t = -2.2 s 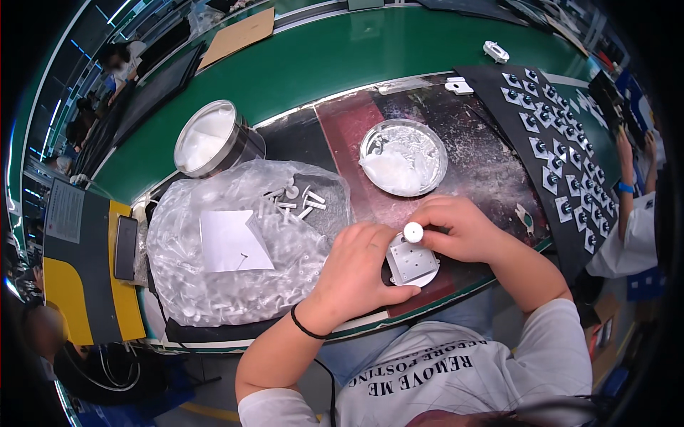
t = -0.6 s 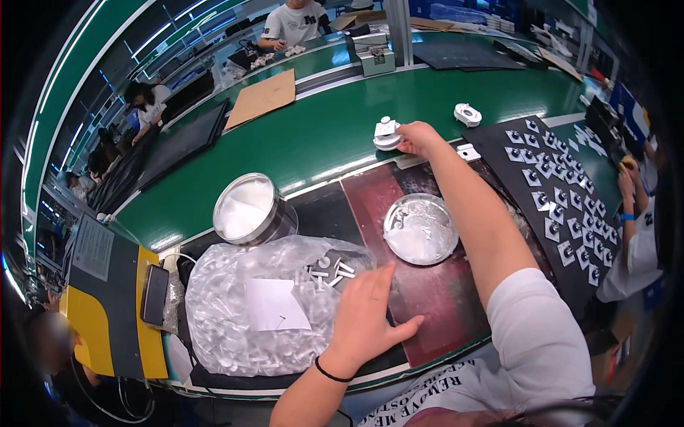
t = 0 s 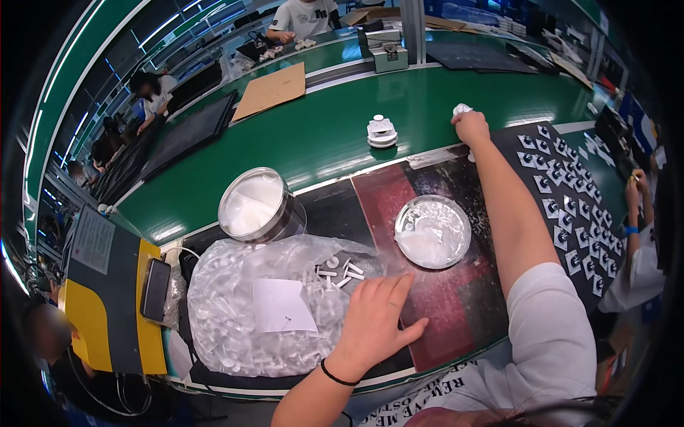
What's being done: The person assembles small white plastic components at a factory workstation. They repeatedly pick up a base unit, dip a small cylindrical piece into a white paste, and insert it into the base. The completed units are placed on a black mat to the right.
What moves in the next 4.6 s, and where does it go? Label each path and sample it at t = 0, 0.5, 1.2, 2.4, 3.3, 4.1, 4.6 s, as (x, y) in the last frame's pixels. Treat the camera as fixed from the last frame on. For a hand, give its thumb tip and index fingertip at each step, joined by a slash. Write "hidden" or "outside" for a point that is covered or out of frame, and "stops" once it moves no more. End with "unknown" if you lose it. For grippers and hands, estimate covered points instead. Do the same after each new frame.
white round plastic base: (463, 113) (439, 314) (463, 335) (449, 325) (444, 324) stops
square perforated plate: hidden hidden hidden (457, 323) (441, 320) stops
left hand: (422, 319)/(412, 273) (427, 322)/(394, 259) (430, 345)/(431, 295) (439, 345)/(427, 288) (440, 343)/(433, 295) (353, 284)/(356, 274) (365, 284)/(364, 269)
right hand: (457, 122)/(457, 121) (454, 286)/(450, 278) (543, 276)/(553, 257) (462, 308)/(454, 307) (442, 312)/(446, 299) (468, 305)/(470, 286) (395, 297)/(393, 281)

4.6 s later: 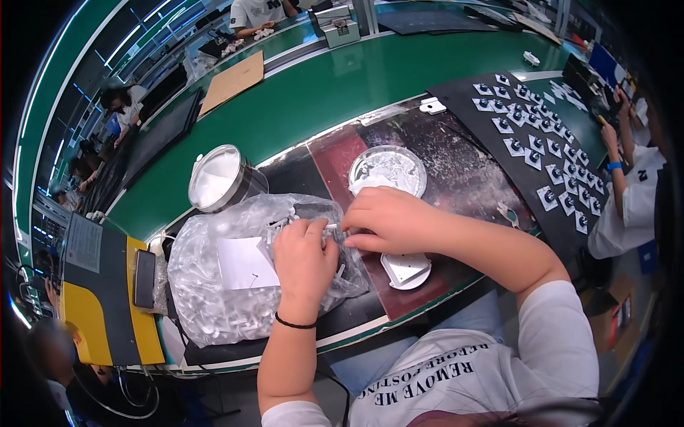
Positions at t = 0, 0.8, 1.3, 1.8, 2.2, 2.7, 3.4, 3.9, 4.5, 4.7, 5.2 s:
white round plastic base: (406, 267) (406, 267) (406, 267) (406, 267) (406, 267) (406, 266) (405, 265) (404, 265) (404, 264) (401, 261) (392, 252)
square perforated plate: (406, 265) (406, 265) (406, 265) (406, 265) (406, 265) (406, 263) (405, 264) (405, 263) (404, 262) (400, 259) (390, 250)
white flat-headed pin: (335, 227) (391, 146) (389, 165) (391, 162) (393, 159) (397, 154) (395, 152) hidden hidden hidden (388, 165)
left hand: (327, 238)/(324, 224) (350, 241)/(345, 209) (352, 245)/(346, 214) (355, 246)/(350, 218) (365, 253)/(352, 219) (411, 295)/(391, 239) stops
right hand: (353, 244)/(350, 229) (401, 150)/(398, 143) (396, 168)/(395, 166) (399, 169)/(398, 169) (399, 167)/(397, 165) (398, 170)/(392, 173) (399, 167)/(389, 168) (399, 167)/(397, 162) (401, 169)/(399, 167) (403, 169)/(400, 167) (393, 183)/(385, 180)

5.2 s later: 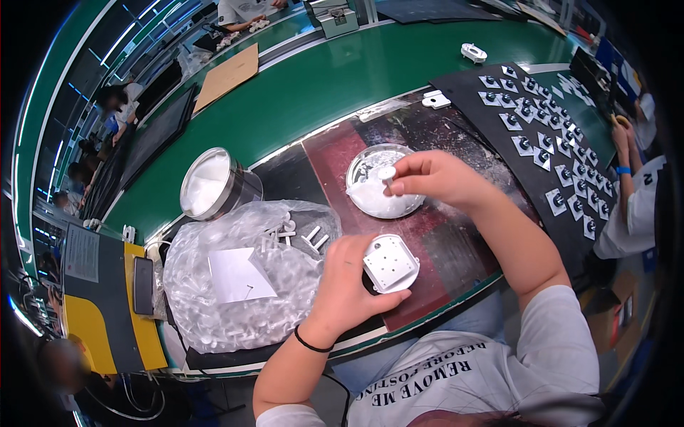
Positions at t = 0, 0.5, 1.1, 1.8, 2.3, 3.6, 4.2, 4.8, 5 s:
white round plastic base: (391, 265) (383, 265) (384, 266) (371, 256) (342, 111) (287, 119) stops
square perforated plate: (389, 263) (380, 261) (381, 262) (366, 255) (336, 102) (285, 113) stops
white flat-headed pin: (387, 175) (364, 222) (361, 229) (349, 239) (333, 90) (288, 100) stops
white round plastic base: (473, 52) (473, 52) (473, 52) (473, 52) (473, 52) (375, 258) (421, 284) (417, 282) (404, 275)
square perforated plate: (557, 201) (557, 201) (557, 201) (557, 201) (557, 201) (557, 201) (557, 201) (541, 211) (488, 231)
left hand: (400, 293)/(379, 238) (395, 286)/(365, 233) (395, 286)/(365, 234) (387, 281)/(354, 225) (381, 268)/(328, 209) (399, 281)/(345, 215) (401, 298)/(379, 242) (404, 298)/(381, 241) (402, 293)/(376, 238)
right hand: (394, 187)/(385, 183) (374, 232)/(359, 227) (370, 238)/(355, 231) (384, 233)/(372, 224) (354, 100)/(356, 103) (414, 237)/(402, 238) (541, 242)/(553, 219) (534, 223)/(537, 204) (487, 242)/(477, 225)

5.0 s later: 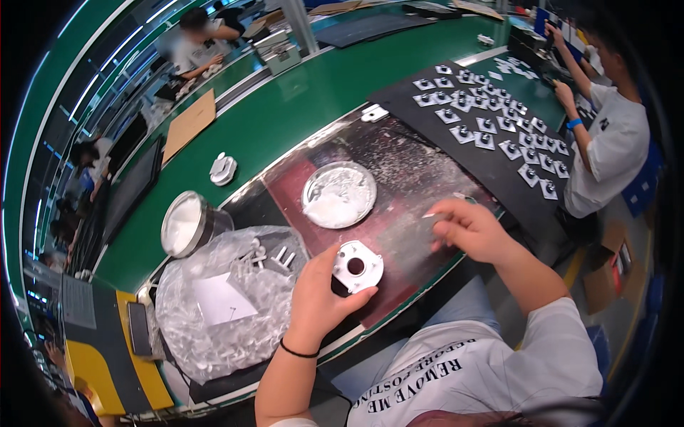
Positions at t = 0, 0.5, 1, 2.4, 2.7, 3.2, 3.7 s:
white round plastic base: (357, 267) (354, 269) (354, 270) (361, 274) (364, 275) (377, 281) (376, 280)
square perforated plate: (434, 216) (356, 265) (355, 269) (357, 274) (360, 274) (372, 278) (374, 277)
left hand: (371, 291)/(337, 247) (370, 288)/(341, 242) (372, 289)/(343, 245) (375, 295)/(347, 250) (378, 297)/(350, 253) (386, 305)/(363, 261) (296, 270)/(285, 257)
right hand: (437, 226)/(425, 214) (359, 268)/(355, 247) (358, 270)/(359, 251) (364, 276)/(366, 252) (365, 277)/(368, 252) (375, 278)/(379, 260) (400, 247)/(399, 221)

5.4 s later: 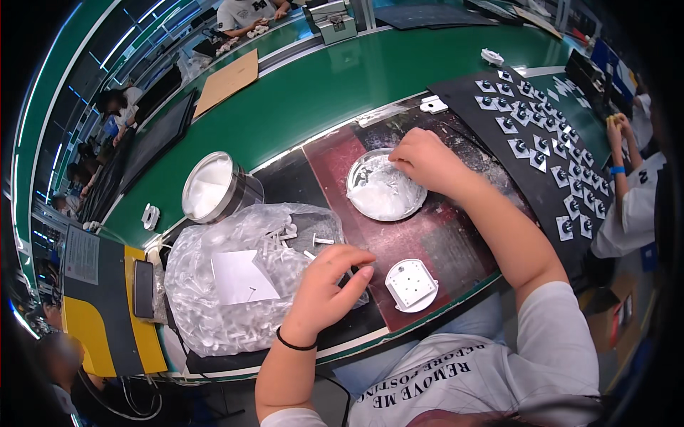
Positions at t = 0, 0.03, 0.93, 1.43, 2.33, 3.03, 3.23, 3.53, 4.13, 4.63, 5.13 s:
white round plastic base: (411, 285) (411, 285) (411, 285) (410, 282) (383, 264) (340, 86) (284, 118) stops
square perforated plate: (411, 283) (411, 283) (411, 283) (410, 281) (380, 264) (337, 79) (282, 111) stops
white flat-headed pin: hidden hidden hidden (391, 244) (367, 247) (339, 68) (285, 101) stops
white round plastic base: (492, 57) (492, 57) (492, 57) (492, 57) (492, 57) (492, 57) (492, 57) (395, 55) (375, 73) (397, 179) (408, 283)
left hand: (369, 272)/(371, 259) (369, 272)/(371, 259) (379, 280)/(368, 251) (415, 308)/(392, 255) (394, 289)/(367, 238) (383, 271)/(346, 217) (382, 271)/(356, 224) (378, 267)/(363, 231) (379, 263)/(371, 233) (382, 264)/(321, 216) (408, 304)/(398, 252)
right hand: (398, 164)/(395, 160) (397, 165)/(395, 162) (398, 166)/(397, 163) (403, 253)/(392, 247) (401, 242)/(382, 229) (363, 89)/(366, 96) (373, 91)/(374, 89) (416, 82)/(423, 78) (402, 89)/(399, 77) (349, 135)/(344, 133) (435, 256)/(424, 244)

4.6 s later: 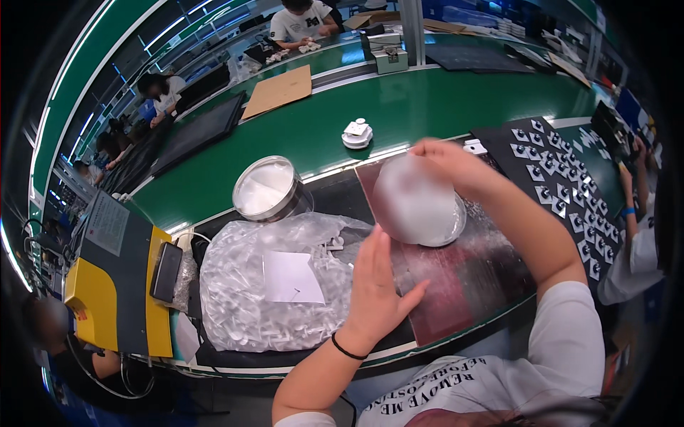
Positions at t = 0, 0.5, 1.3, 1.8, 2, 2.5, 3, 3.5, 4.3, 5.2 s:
white round plastic base: (454, 182) (451, 298) (453, 302) (450, 299) (451, 301) (448, 301) stops
square perforated plate: (578, 266) (578, 266) (572, 269) (481, 294) (449, 298) stops
white flat-headed pin: hidden (368, 254) (368, 254) (368, 254) (368, 254) (368, 254) (368, 254) (368, 254) (371, 263) (441, 184)
left hand: (422, 282)/(384, 230) (438, 322)/(436, 274) (430, 327)/(431, 275) (436, 327)/(430, 271) (438, 325)/(434, 277) (439, 325)/(432, 276) (438, 323)/(435, 278) (438, 324)/(435, 276) (365, 266)/(370, 257) (393, 268)/(392, 245)
right hand: (411, 164)/(405, 162) (467, 281)/(458, 270) (553, 292)/(567, 272) (484, 287)/(480, 280) (449, 292)/(446, 280) (446, 295)/(447, 284) (446, 294)/(448, 283) (443, 297)/(446, 284) (450, 238)/(448, 229) (446, 196)/(439, 184)

